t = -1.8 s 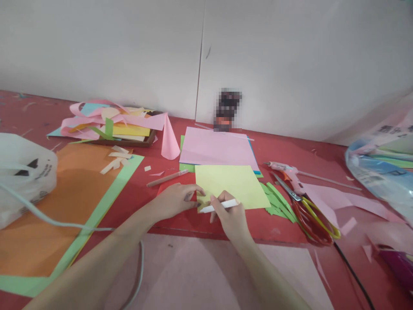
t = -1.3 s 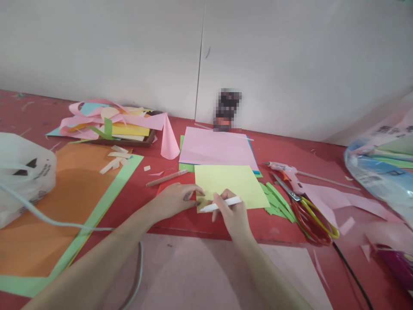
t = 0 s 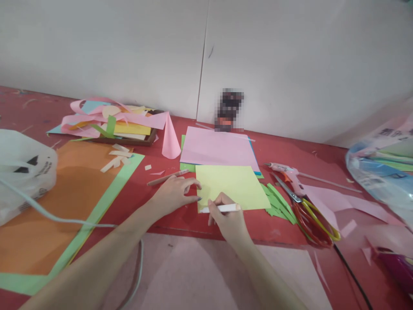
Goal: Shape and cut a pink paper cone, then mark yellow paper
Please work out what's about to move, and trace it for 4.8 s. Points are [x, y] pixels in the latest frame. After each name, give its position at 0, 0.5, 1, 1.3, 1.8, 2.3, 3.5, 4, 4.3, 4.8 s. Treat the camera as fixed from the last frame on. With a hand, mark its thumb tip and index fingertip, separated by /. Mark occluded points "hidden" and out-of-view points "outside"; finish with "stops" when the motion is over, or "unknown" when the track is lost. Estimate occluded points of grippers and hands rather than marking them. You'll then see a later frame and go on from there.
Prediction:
white marker pen: [220, 208] [221, 207] [222, 206] [221, 208] [224, 206] [225, 206] [231, 205] [249, 198] [266, 190] [285, 184]
right hand: [209, 200]/[216, 214] [210, 198]/[216, 211] [209, 199]/[217, 211] [209, 200]/[217, 213] [213, 198]/[218, 211] [216, 196]/[220, 210] [221, 194]/[227, 207] [242, 191]/[238, 183] [257, 187]/[259, 180] [266, 180]/[273, 174]

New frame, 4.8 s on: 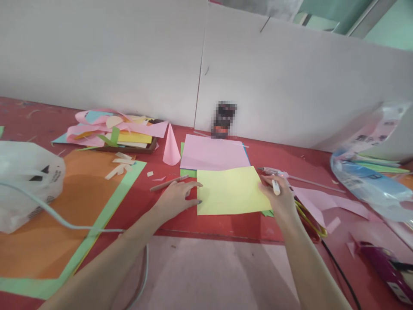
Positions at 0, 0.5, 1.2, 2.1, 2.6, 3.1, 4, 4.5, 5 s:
yellow paper sheet: [232, 190] [232, 200] stops
white marker pen: [276, 186] [275, 200] [217, 196] stops
right hand: [260, 183]/[265, 178] [266, 190]/[257, 191] [210, 190]/[217, 199] stops

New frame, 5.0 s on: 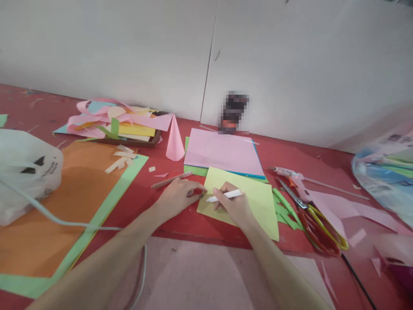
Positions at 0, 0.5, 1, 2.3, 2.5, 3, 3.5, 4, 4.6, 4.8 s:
white marker pen: [225, 196] [226, 195] [227, 194] [230, 193] [233, 193] stops
right hand: [215, 189]/[221, 201] [216, 188]/[221, 200] [217, 187]/[221, 199] [224, 184]/[228, 197] [226, 183]/[230, 196] [227, 185]/[232, 197] [229, 188]/[235, 198] [228, 184]/[232, 197] [231, 188]/[235, 197] [230, 190]/[234, 198]

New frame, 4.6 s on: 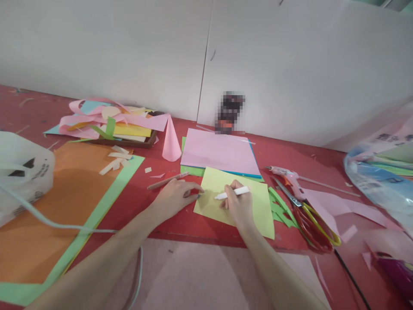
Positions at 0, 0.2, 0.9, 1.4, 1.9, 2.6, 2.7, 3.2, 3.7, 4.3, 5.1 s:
yellow paper sheet: [235, 201] [235, 201] [236, 201] [226, 196] stops
white marker pen: [232, 193] [231, 194] [238, 192] [227, 189] [247, 198] [236, 203] [237, 203] [234, 201] stops
left hand: [200, 195]/[202, 193] [200, 195]/[202, 193] [200, 193]/[201, 191] [200, 191]/[203, 189] [203, 201]/[206, 199] [203, 208]/[208, 200] [202, 203]/[207, 200] [199, 195]/[205, 199] stops
right hand: [227, 187]/[232, 197] [226, 189]/[230, 198] [229, 193]/[231, 183] [221, 193]/[219, 181] [237, 186]/[229, 194] [227, 192]/[225, 203] [229, 190]/[229, 204] [224, 191]/[229, 206] stops

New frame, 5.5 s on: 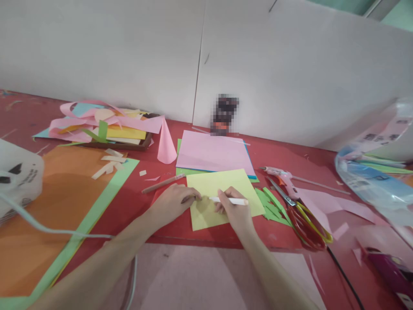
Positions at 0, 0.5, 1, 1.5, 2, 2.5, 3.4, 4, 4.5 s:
white marker pen: [229, 201] [234, 200] [234, 201] [236, 201] [239, 202] [246, 197] [239, 201] stops
right hand: [219, 190]/[223, 204] [225, 188]/[226, 202] [227, 189]/[228, 204] [228, 189]/[230, 203] [232, 191]/[235, 204] [234, 186]/[233, 197] [229, 191]/[235, 205] [229, 190]/[234, 204] [230, 193]/[237, 205]

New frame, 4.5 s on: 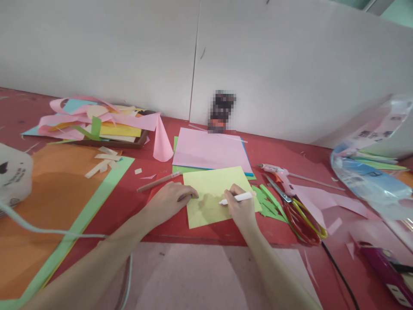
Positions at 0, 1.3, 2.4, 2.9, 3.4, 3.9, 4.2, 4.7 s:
yellow paper sheet: [220, 195] [220, 195] [220, 195] [220, 195] [220, 195] [222, 195] [224, 195] [236, 179]
white marker pen: [236, 199] [233, 197] [236, 199] [242, 197] [282, 197] [267, 197] [272, 196] [288, 197]
right hand: [227, 190]/[234, 203] [224, 187]/[227, 201] [226, 191]/[233, 204] [232, 187]/[235, 202] [273, 186]/[269, 187] [257, 187]/[258, 187] [257, 186]/[258, 184] [271, 183]/[277, 179]

